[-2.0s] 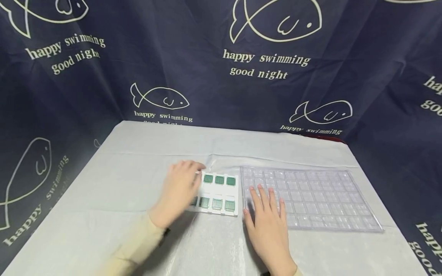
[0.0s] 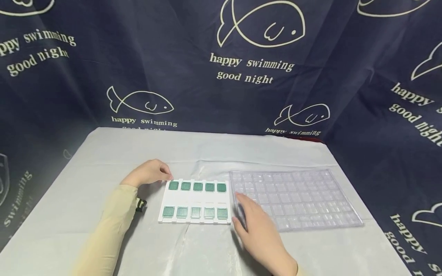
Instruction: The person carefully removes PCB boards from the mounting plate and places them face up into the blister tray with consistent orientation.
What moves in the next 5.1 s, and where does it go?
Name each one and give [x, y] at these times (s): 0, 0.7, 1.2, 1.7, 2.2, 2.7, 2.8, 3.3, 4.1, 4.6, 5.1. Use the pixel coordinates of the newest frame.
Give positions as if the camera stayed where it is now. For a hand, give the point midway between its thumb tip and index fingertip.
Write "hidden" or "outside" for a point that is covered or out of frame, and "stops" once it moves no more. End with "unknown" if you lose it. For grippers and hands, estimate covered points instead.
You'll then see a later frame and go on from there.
green square PCB: [222, 188] [221, 187] [221, 187] [221, 187] [221, 187] [224, 184] [228, 182] [238, 175] stops
right hand: [239, 206] [228, 188] [223, 190] [223, 190] [223, 190] [226, 186] [230, 184] [241, 178] [240, 179] [239, 179] [225, 176]

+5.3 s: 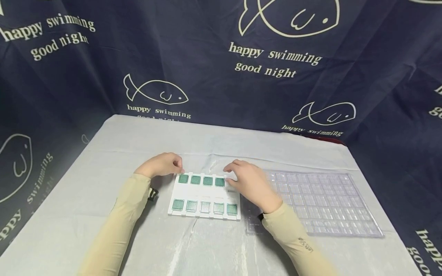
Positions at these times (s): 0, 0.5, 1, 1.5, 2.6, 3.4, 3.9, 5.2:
green square PCB: [220, 182] [219, 183] [220, 182] [220, 182] [220, 182] [244, 184] [250, 185] [249, 186]
right hand: [230, 176] [221, 184] [222, 184] [222, 184] [223, 184] [247, 186] [254, 186] [255, 191]

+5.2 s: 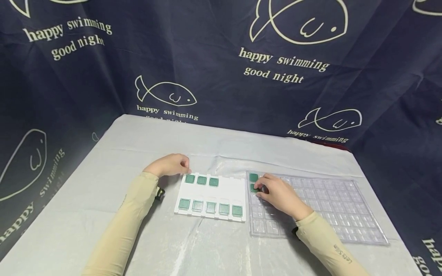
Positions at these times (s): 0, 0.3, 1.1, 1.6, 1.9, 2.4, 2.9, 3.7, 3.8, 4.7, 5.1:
green square PCB: [213, 182] [213, 182] [213, 182] [213, 182] [213, 182] [214, 182] [214, 181] [215, 182] [218, 184] [252, 196] [258, 198]
right hand: [261, 193] [261, 192] [249, 186] [226, 181] [217, 184] [216, 184] [216, 184] [218, 185] [220, 186] [255, 199] [261, 201]

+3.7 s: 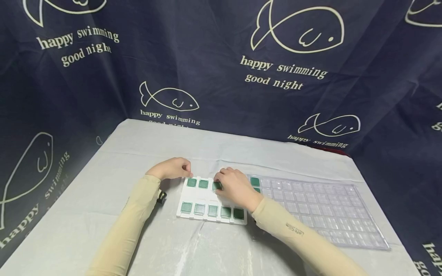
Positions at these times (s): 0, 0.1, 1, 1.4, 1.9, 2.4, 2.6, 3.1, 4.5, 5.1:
green square PCB: [217, 186] [220, 187] [253, 200] [259, 201] [258, 202] [257, 202] [257, 202] [257, 201] hidden hidden
right hand: [220, 188] [222, 189] [256, 202] [262, 204] stops

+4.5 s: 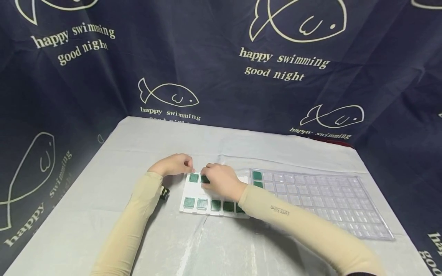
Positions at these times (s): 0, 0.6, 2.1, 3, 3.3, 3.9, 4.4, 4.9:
green square PCB: [205, 179] [206, 179] [207, 178] [233, 188] [244, 190] [257, 199] [263, 205] [262, 208]
right hand: [207, 181] [209, 181] [212, 180] [236, 190] [247, 193] [259, 202] [266, 207] [266, 210]

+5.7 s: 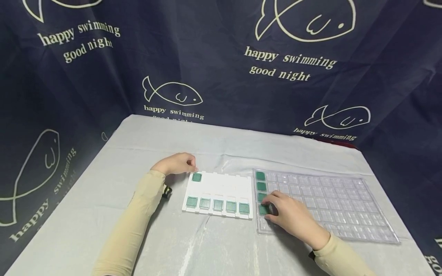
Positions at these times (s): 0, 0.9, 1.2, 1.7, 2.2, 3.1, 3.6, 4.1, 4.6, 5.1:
right hand: [268, 213] [268, 213] [267, 209] [257, 203] [247, 194] [221, 186] [208, 183] [203, 181] stops

